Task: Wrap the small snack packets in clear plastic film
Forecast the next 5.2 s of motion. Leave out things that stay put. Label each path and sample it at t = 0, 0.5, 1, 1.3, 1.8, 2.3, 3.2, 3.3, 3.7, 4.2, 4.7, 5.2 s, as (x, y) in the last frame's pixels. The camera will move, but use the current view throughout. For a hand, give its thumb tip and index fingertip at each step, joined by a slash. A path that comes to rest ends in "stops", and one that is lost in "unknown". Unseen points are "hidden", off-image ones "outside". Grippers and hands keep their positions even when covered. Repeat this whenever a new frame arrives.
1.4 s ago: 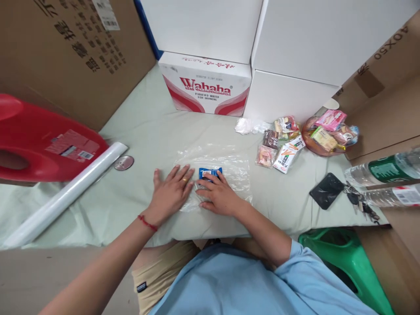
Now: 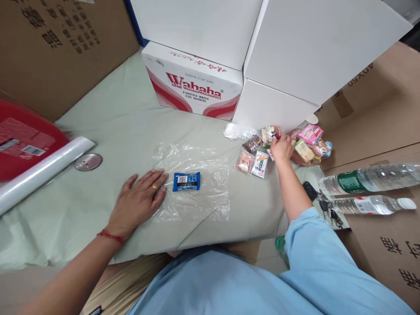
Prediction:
amber bowl of snacks: (308, 146) (308, 146) (308, 143) (310, 141) (309, 136) (309, 133) (305, 124) stops
crumpled plastic wad: (231, 131) (231, 131) (231, 131) (231, 131) (231, 131) (231, 131) (231, 131) (231, 131) (231, 131) (231, 131) (229, 131) (222, 133)
left hand: (164, 190)/(168, 175) (163, 190)/(169, 175) (163, 190)/(168, 175) (164, 190)/(167, 175) (164, 189)/(166, 174) (163, 189)/(165, 175) (163, 188)/(166, 175) (163, 188)/(168, 175) (163, 189)/(166, 172) (162, 194)/(168, 176) (162, 194)/(168, 177) (156, 198)/(162, 179)
right hand: (273, 139)/(278, 137) (273, 141)/(277, 135) (303, 159)/(302, 157) (311, 157)/(309, 155) (318, 153)/(316, 150) (300, 146)/(307, 144) (294, 135)/(301, 128) unknown

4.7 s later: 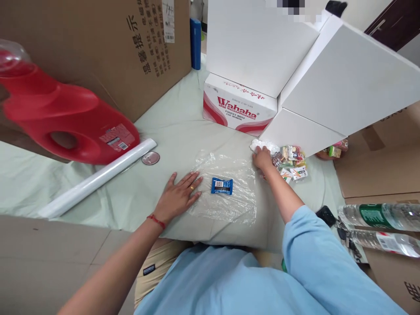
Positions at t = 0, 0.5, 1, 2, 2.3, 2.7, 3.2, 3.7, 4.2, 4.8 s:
clear plastic film sheet: (225, 186) (225, 186) (225, 186) (225, 186) (225, 199) (226, 195) (229, 192) stops
left hand: (199, 193)/(205, 178) (196, 195)/(201, 180) (190, 207)/(194, 188) (190, 213)/(202, 203) (184, 221)/(199, 203) (189, 209)/(205, 197) (200, 192)/(202, 195) (200, 198)/(203, 197) (204, 182)/(203, 187) (200, 178)/(201, 175)
right hand: (253, 154)/(255, 146) (246, 198)/(240, 186) (271, 189)/(265, 180) (248, 231)/(242, 221) (254, 218)/(249, 217) (253, 196)/(251, 198) (253, 195)/(252, 198) (243, 210)/(241, 194) (245, 194)/(242, 193) (247, 177)/(245, 177)

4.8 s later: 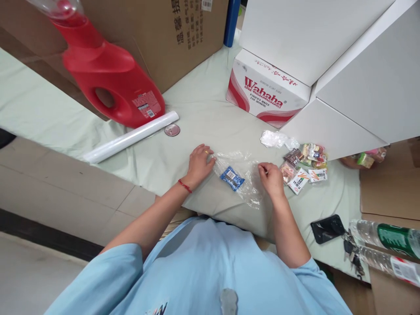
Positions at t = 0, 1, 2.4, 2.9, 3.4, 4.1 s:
clear plastic film sheet: (238, 177) (237, 175) (238, 168) (236, 168) (235, 162) (241, 166)
left hand: (214, 158)/(214, 155) (213, 147)/(214, 147) (224, 171)/(226, 163) (213, 162)/(216, 161) (218, 178)/(227, 173) (230, 180)/(238, 173)
right hand: (259, 166)/(256, 166) (248, 172)/(247, 168) (243, 178)/(240, 170) (242, 172)/(240, 169) (238, 166)/(233, 166) (240, 152)/(243, 149)

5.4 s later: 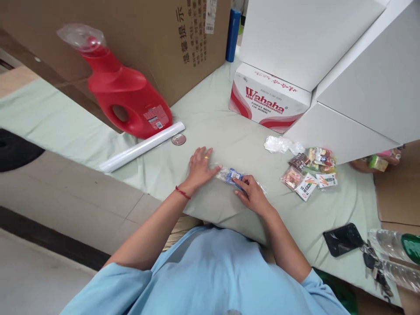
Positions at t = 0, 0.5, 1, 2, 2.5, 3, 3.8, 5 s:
blue snack packet: (235, 178) (242, 178) (237, 177) (241, 172) (239, 193) (271, 181) (312, 167) (312, 167)
clear plastic film sheet: (238, 178) (247, 179) (245, 180) (241, 172) (239, 193) (271, 181) (312, 167) (312, 167)
crumpled plastic wad: (273, 144) (273, 144) (273, 144) (273, 144) (273, 144) (273, 144) (281, 143) (279, 153)
left hand: (215, 167)/(214, 160) (240, 180)/(242, 181) (241, 188)/(245, 185) (212, 195)/(217, 194) (241, 197)/(238, 192) (196, 184)/(200, 183) (196, 185)/(200, 185) (224, 184)/(220, 189)
right hand: (236, 191)/(231, 179) (240, 193)/(232, 185) (257, 184)/(257, 182) (239, 174)/(237, 171) (246, 190)/(243, 189) unknown

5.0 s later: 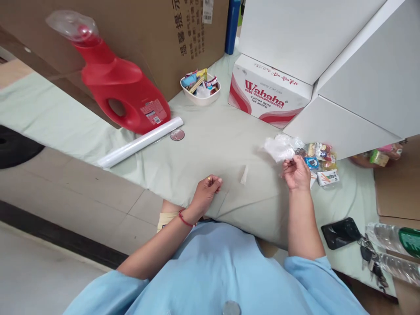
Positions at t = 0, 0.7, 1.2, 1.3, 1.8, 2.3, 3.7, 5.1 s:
white square bowl: (200, 89) (201, 88) (211, 111) (218, 128) (239, 140) hidden (236, 179) (279, 225)
crumpled plastic wad: (279, 148) (235, 171) (237, 172) (236, 173) (251, 184) (250, 183) (263, 189) (250, 169)
bunch of assorted snack packets: (200, 84) (201, 83) (210, 108) (216, 123) (223, 131) (229, 137) stops
left hand: (224, 179)/(220, 184) (205, 119)/(202, 113) (213, 131)/(212, 132) (215, 146)/(214, 148) (218, 138)/(215, 144) unknown
right hand: (293, 156)/(295, 160) (232, 189)/(226, 179) (234, 188)/(227, 181) (235, 188)/(227, 182) (252, 196)/(244, 192) (251, 196)/(243, 192) (280, 139)/(283, 131) (305, 220)/(299, 212)

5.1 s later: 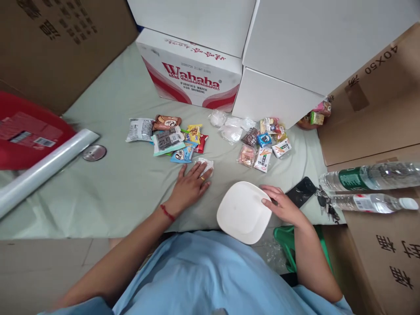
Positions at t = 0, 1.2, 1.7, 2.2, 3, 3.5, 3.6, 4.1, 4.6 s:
white square bowl: (244, 212) (240, 210) (240, 210) (240, 210) (231, 197) (234, 200) (235, 199) (238, 198) (237, 197)
white snack packet: (263, 159) (244, 199) (232, 188) stops
white snack packet: (282, 148) (282, 148) (282, 148) (282, 148) (281, 148) (281, 150) (282, 150) (259, 188) (247, 191)
pink snack packet: (247, 156) (247, 156) (247, 156) (243, 157) (223, 214) stops
crumpled plastic wad: (206, 165) (203, 167) (201, 171) (189, 211) (204, 222) (212, 228) stops
left hand: (209, 182)/(215, 171) (205, 181)/(210, 174) (198, 179)/(203, 178) (199, 205)/(193, 214) (212, 198)/(214, 195) (217, 203)/(216, 199) (218, 203)/(215, 199) (220, 199)/(218, 200) (220, 200)/(219, 200)
right hand: (268, 196)/(263, 191) (250, 203)/(247, 199) (254, 173)/(254, 174) (244, 158)/(250, 157) (278, 154)/(276, 161) (280, 140)/(282, 145) (283, 145)/(289, 146) (260, 187)/(258, 174) (253, 189)/(247, 186)

